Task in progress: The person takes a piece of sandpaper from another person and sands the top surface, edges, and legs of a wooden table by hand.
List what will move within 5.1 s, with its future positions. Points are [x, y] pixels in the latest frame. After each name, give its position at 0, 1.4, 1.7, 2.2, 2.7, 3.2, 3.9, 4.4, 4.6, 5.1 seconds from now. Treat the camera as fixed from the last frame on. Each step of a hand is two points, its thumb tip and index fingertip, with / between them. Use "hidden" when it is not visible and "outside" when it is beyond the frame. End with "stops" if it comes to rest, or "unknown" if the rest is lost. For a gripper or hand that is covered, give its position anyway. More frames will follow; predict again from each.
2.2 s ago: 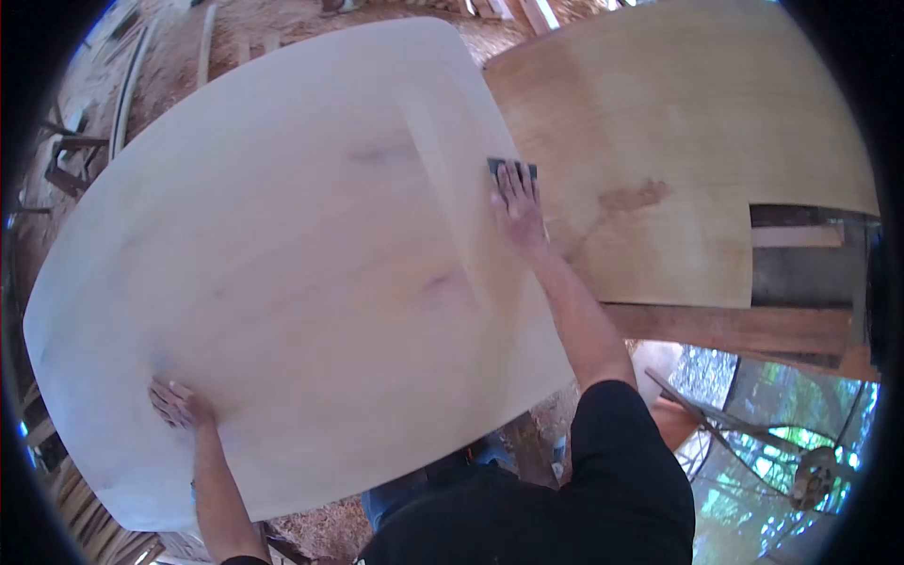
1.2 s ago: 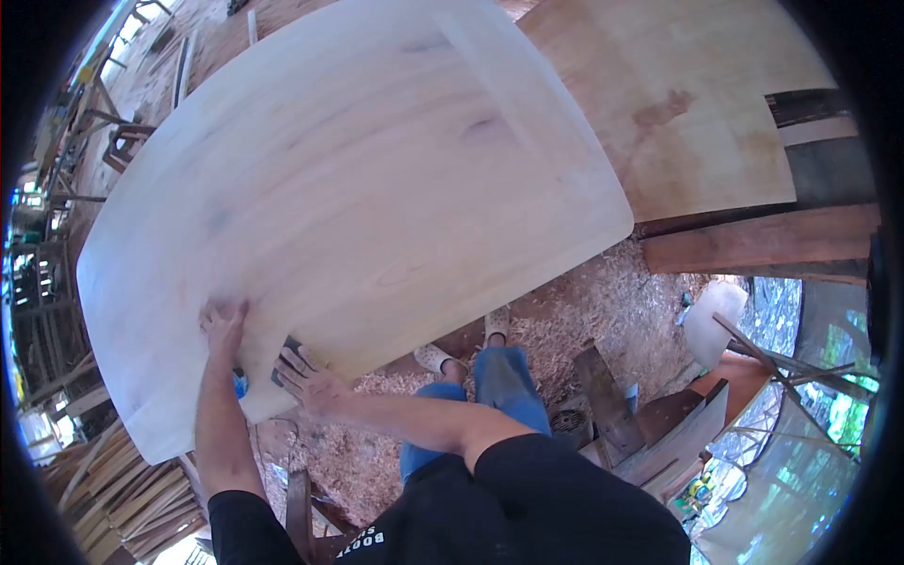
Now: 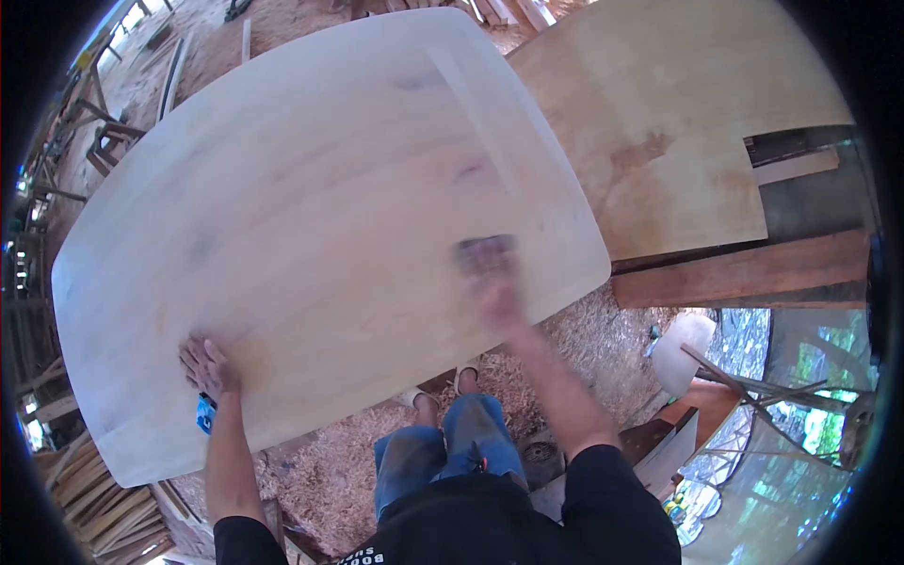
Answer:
dark sandpaper pad: [484, 251] [228, 291] [539, 176] [201, 265] [495, 130] [297, 166] [176, 222] [458, 89] [226, 177] [477, 81]
right hand: [474, 280]/[468, 249] [244, 321]/[236, 291] [510, 186]/[519, 166] [214, 296]/[202, 269] [465, 144]/[478, 126] [303, 198]/[294, 171] [180, 249]/[176, 225] [440, 104]/[440, 90] [231, 202]/[225, 179] [450, 94]/[450, 84]

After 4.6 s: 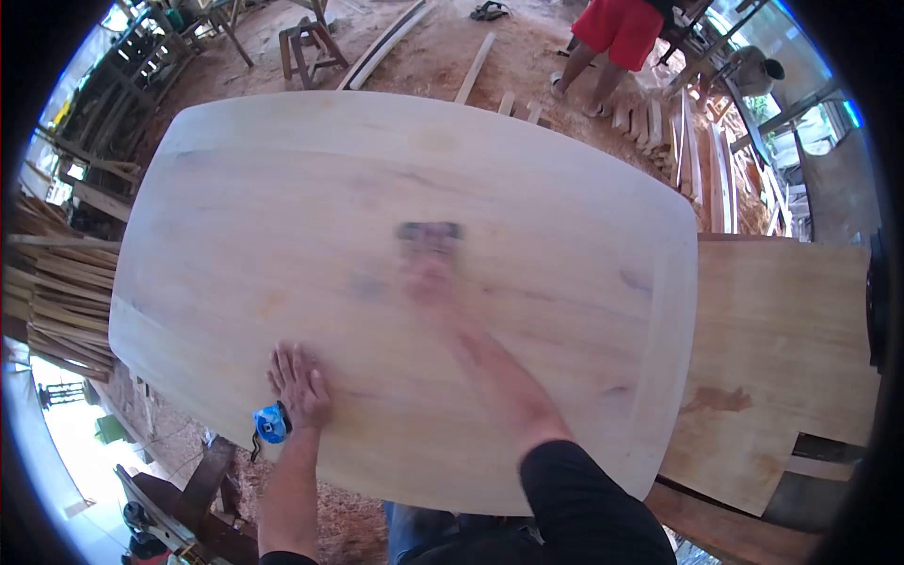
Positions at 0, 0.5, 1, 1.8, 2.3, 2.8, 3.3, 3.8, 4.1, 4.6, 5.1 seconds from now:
dark sandpaper pad: [429, 232] [669, 305] [352, 207] [373, 217] [654, 281] [423, 185] [511, 176] [585, 209] [581, 282] [576, 398] [353, 447]
right hand: [419, 259]/[427, 232] [644, 300]/[648, 287] [346, 240]/[349, 212] [377, 253]/[383, 223] [626, 274]/[641, 261] [418, 212]/[423, 187] [488, 197]/[505, 179] [560, 224]/[566, 204] [559, 287]/[572, 271] [554, 415]/[564, 392] [347, 470]/[350, 447]

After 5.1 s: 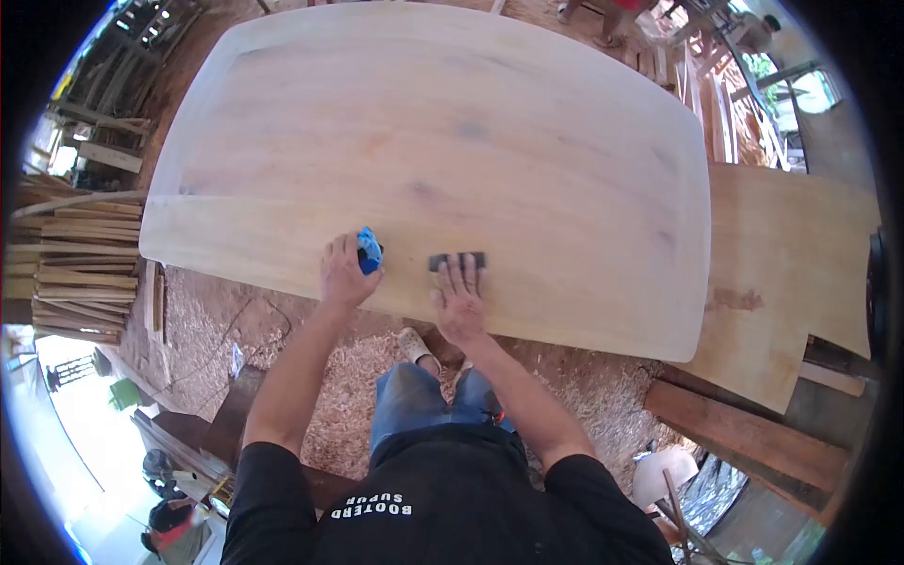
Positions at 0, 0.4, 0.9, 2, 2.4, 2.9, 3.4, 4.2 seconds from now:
dark sandpaper pad: [458, 261] [628, 316] [396, 276] [462, 291] [185, 236] [479, 300] [221, 210] [213, 200]
blue tape measure: [367, 251] [262, 346] [244, 402] [184, 395] [144, 294] [159, 231] stops
left hand: [376, 269]/[354, 232] [282, 356]/[251, 336] [256, 410]/[234, 398] [190, 393]/[178, 380] [152, 299]/[138, 276] [165, 243]/[157, 213] [171, 249]/[164, 211] [171, 249]/[165, 211]
right hand: [448, 292]/[455, 262] [607, 327]/[621, 308] [375, 312]/[383, 277] [434, 294]/[453, 276] [179, 264]/[183, 241] [452, 289]/[475, 281] [217, 235]/[222, 211] [212, 225]/[217, 200]

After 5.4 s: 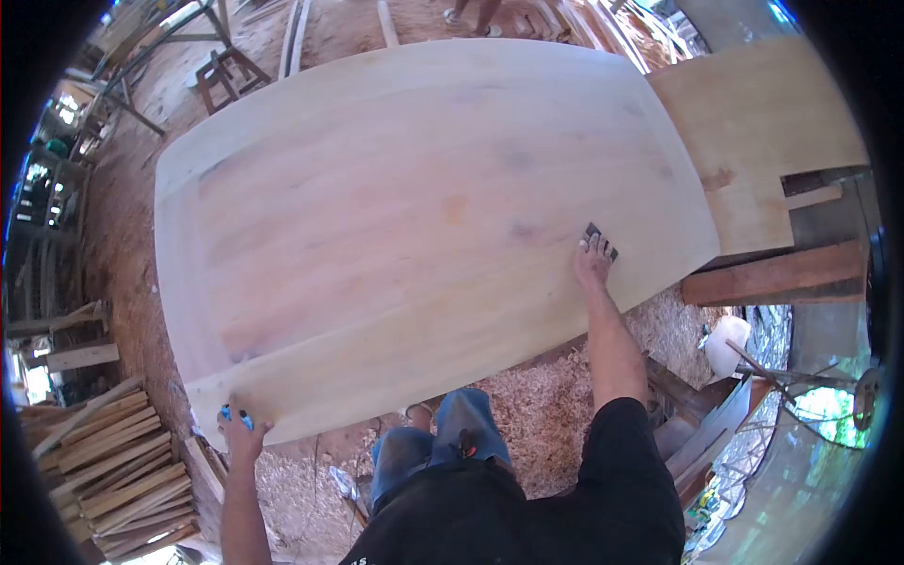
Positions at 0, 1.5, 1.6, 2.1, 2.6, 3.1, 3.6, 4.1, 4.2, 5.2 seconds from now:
dark sandpaper pad: [600, 242] [453, 243] [479, 235] [510, 245] [286, 312] [506, 220] [441, 217] [275, 271] [252, 282] [340, 219]
left hand: [268, 428]/[230, 394] [269, 427]/[228, 395] [268, 427]/[228, 395] [268, 427]/[228, 395] [268, 428]/[230, 394] [276, 380]/[228, 359] [284, 370]/[227, 352] stops
right hand: [570, 245]/[584, 231] [434, 273]/[436, 243] [441, 267]/[451, 237] [488, 266]/[497, 242] [301, 342]/[288, 316] [481, 239]/[492, 216] [436, 243]/[435, 216] [288, 303]/[284, 269] [259, 323]/[252, 291] [352, 243]/[349, 221]

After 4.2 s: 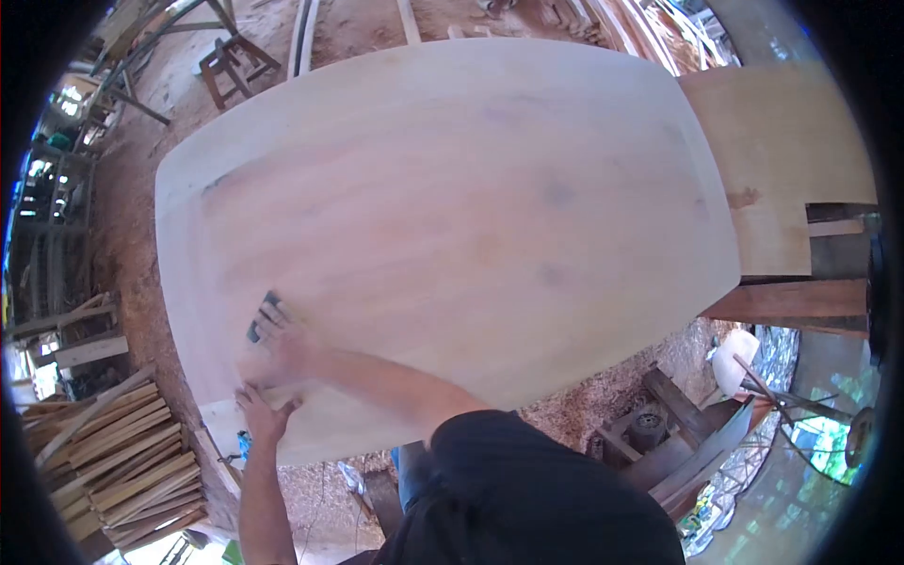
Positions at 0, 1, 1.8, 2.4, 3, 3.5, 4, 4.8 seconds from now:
dark sandpaper pad: [263, 316] [354, 249] [272, 249] [339, 202] [592, 166] [241, 222] [489, 135] [522, 110]
left hand: [300, 408]/[243, 386] [298, 404]/[242, 380] [296, 402]/[239, 385] [266, 326]/[213, 322] stops
right hand: [272, 360]/[263, 325] [367, 277]/[363, 251] [282, 277]/[274, 253] [329, 239]/[327, 210] [552, 170]/[563, 158] [253, 248]/[243, 228] [461, 155]/[474, 138] [496, 126]/[507, 113]

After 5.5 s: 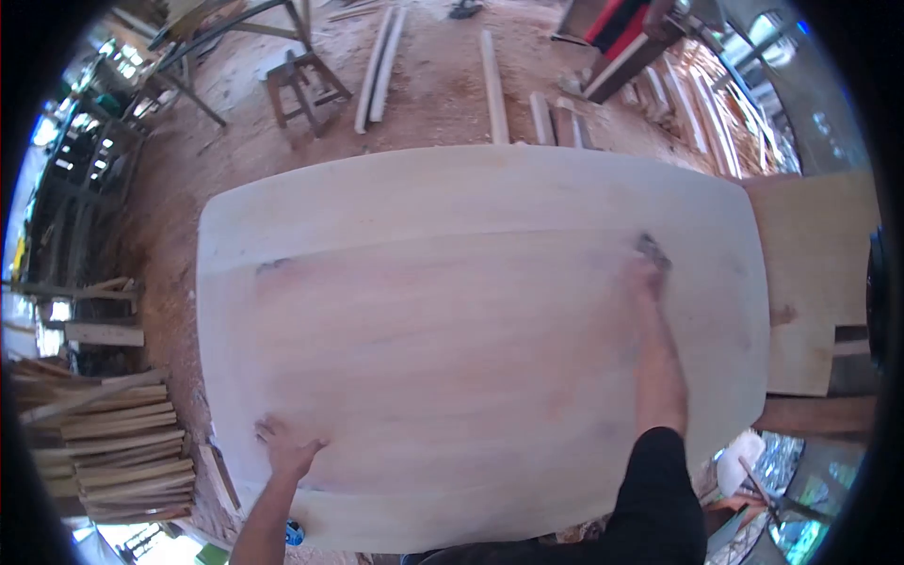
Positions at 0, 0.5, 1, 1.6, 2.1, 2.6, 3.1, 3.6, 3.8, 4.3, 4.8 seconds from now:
dark sandpaper pad: [653, 253] [272, 268] [653, 243] [395, 214] [466, 194] [563, 191] [305, 198] [639, 187] [556, 159] [424, 152] [494, 156]
right hand: [624, 250]/[635, 240] [283, 298]/[273, 273] [619, 235]/[632, 223] [396, 243]/[393, 215] [448, 226]/[457, 200] [522, 213]/[534, 183] [307, 229]/[307, 204] [620, 190]/[625, 178] [531, 174]/[542, 157] [424, 172]/[418, 148] [456, 184]/[469, 170]

